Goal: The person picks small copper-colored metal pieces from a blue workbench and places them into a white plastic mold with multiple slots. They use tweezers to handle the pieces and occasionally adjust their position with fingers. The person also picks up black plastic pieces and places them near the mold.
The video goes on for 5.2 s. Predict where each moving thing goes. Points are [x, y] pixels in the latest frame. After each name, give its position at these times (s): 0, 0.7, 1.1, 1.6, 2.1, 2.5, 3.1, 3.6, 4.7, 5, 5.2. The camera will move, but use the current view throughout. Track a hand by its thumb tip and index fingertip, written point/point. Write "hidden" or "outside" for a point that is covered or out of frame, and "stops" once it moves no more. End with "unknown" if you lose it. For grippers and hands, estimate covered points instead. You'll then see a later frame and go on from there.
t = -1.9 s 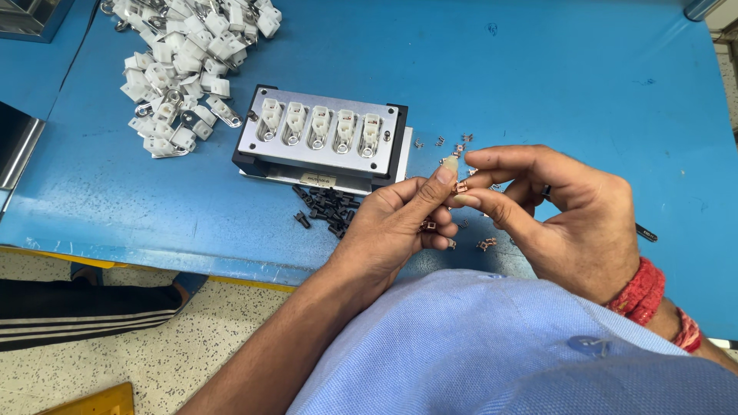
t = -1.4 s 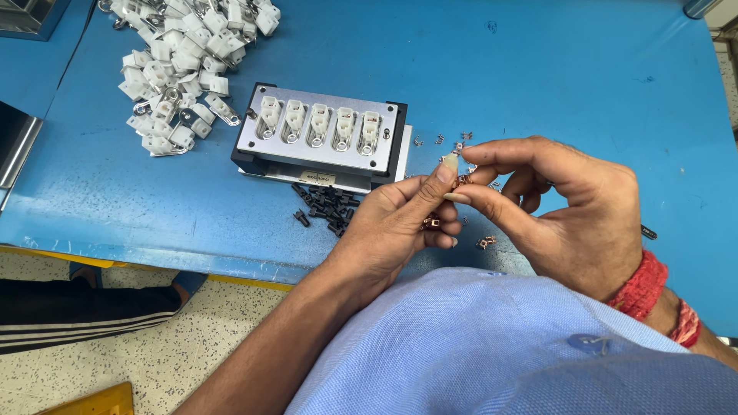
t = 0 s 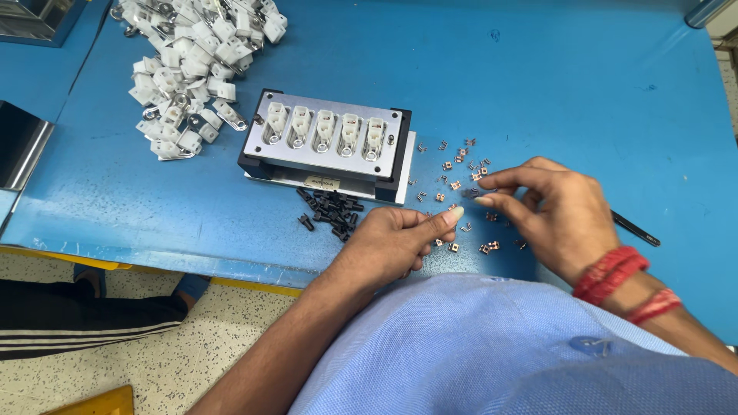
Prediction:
tangled copper clips: [489, 247] [442, 240] [443, 239] [425, 247] [428, 240] [412, 237] [402, 222] [415, 229] [407, 233] [416, 251] hidden
left hand: [460, 218]/[446, 248] [416, 243]/[424, 236] [407, 223]/[415, 232] [419, 228]/[439, 238] [408, 236]/[423, 238] [381, 227]/[388, 234] [396, 207]/[412, 210] [408, 214]/[420, 238] [394, 213]/[412, 228] [405, 242]/[415, 246] [392, 250]/[393, 245]
right hand: [483, 205]/[486, 187] [456, 246]/[467, 228] [462, 241]/[464, 223] [441, 254]/[445, 235] [436, 247]/[445, 230] [417, 253]/[425, 229] [416, 235]/[413, 202] [421, 237]/[427, 220] [417, 240]/[419, 216] [425, 260]/[430, 240] [410, 267]/[422, 241]

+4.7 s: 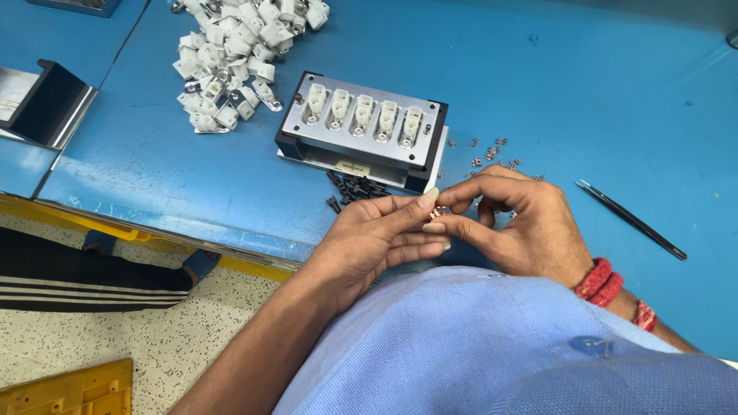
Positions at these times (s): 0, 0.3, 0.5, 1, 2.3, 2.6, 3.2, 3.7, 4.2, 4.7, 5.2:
tangled copper clips: [437, 213] [441, 234] hidden hidden hidden hidden hidden hidden hidden hidden hidden
small copper clip: hidden hidden hidden [425, 217] [390, 224] [431, 227] [445, 226] [442, 243] hidden hidden hidden
small copper clip: hidden hidden hidden hidden hidden hidden hidden hidden [456, 235] [459, 231] [474, 247]
left hand: [422, 196]/[436, 215] [429, 228]/[437, 234] [414, 236]/[414, 231] [411, 223]/[413, 223] [384, 208]/[395, 221] [414, 222]/[424, 219] [430, 219]/[439, 250] [407, 222]/[403, 240] [447, 226]/[450, 256] [416, 220]/[434, 217] [462, 246]/[465, 235]
right hand: [441, 226]/[446, 203] [446, 248]/[453, 229] [430, 254]/[444, 230] [432, 247]/[436, 217] [427, 250]/[437, 231] [432, 248]/[435, 218] [448, 238]/[446, 218] [441, 266]/[439, 241] [454, 252]/[459, 230] [461, 266]/[467, 241] [480, 262]/[478, 241]

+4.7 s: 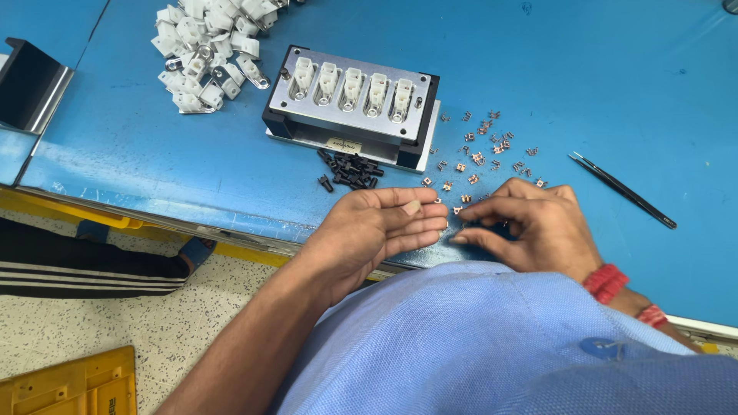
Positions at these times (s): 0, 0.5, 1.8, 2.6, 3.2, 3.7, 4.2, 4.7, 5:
small copper clip: [458, 211] [473, 226] hidden hidden hidden hidden hidden hidden hidden
small copper clip: hidden hidden hidden [515, 221] [517, 225] [529, 224] stops
left hand: [414, 201]/[431, 197] [461, 226]/[464, 215] [450, 240]/[443, 238] [469, 186]/[462, 184] [495, 206]/[484, 205] [478, 237]/[466, 239] [490, 228]/[476, 223] [492, 251]/[479, 243] [483, 251]/[473, 242]
right hand: [460, 247]/[465, 221] [480, 242]/[478, 220] [495, 241]/[501, 223] [598, 206]/[612, 186] [518, 236]/[520, 216] [550, 230]/[550, 209] [563, 215]/[563, 202] [519, 156]/[517, 144] [526, 160]/[527, 147]

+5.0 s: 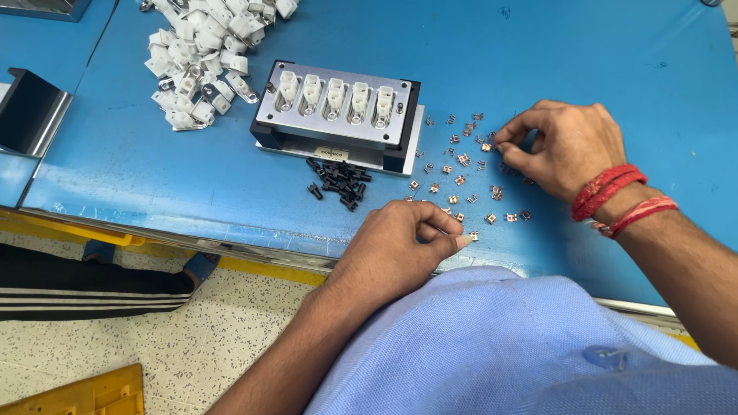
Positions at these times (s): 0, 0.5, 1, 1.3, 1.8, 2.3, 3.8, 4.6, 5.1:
black tweezers: [583, 157] [583, 157] [583, 157] [583, 157] [498, 142] [286, 181] [401, 112] [320, 249] [362, 261]
small copper clip: [487, 146] [487, 148] [490, 165] [492, 163] [492, 163] hidden hidden hidden hidden
left hand: [460, 246]/[452, 238] [460, 243]/[452, 235] [461, 231]/[451, 226] [365, 207]/[360, 211] [321, 193]/[307, 171] [345, 132]/[355, 143] [299, 205]/[302, 185] [268, 203]/[282, 193] [287, 211]/[297, 196]
right hand: [504, 156]/[504, 143] [492, 156]/[498, 143] [496, 171]/[496, 158] [574, 168]/[596, 153] [574, 166]/[587, 164] [471, 221]/[481, 211] [588, 134]/[606, 132] [466, 273]/[467, 274] [447, 268]/[463, 265]

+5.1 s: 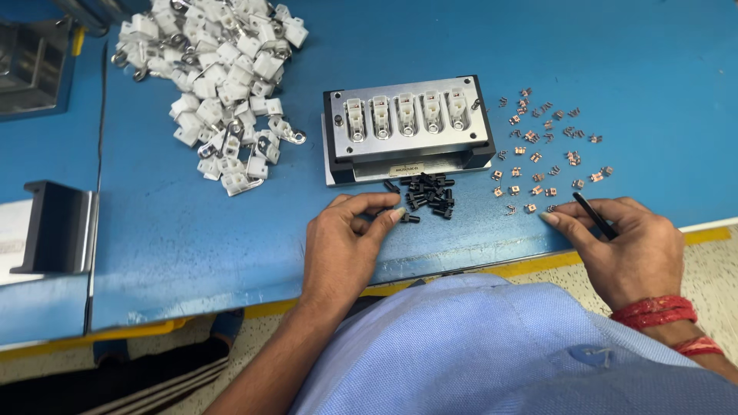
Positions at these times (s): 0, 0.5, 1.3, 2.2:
black tweezers: [597, 218] [644, 196] [626, 229] [663, 145]
left hand: [396, 218]/[395, 202] [418, 209]/[406, 191] [390, 226]/[381, 206] [400, 203]/[390, 202]
right hand: [554, 225]/[566, 218] [599, 213]/[604, 196] [579, 230]/[596, 217] [672, 166]/[665, 136]

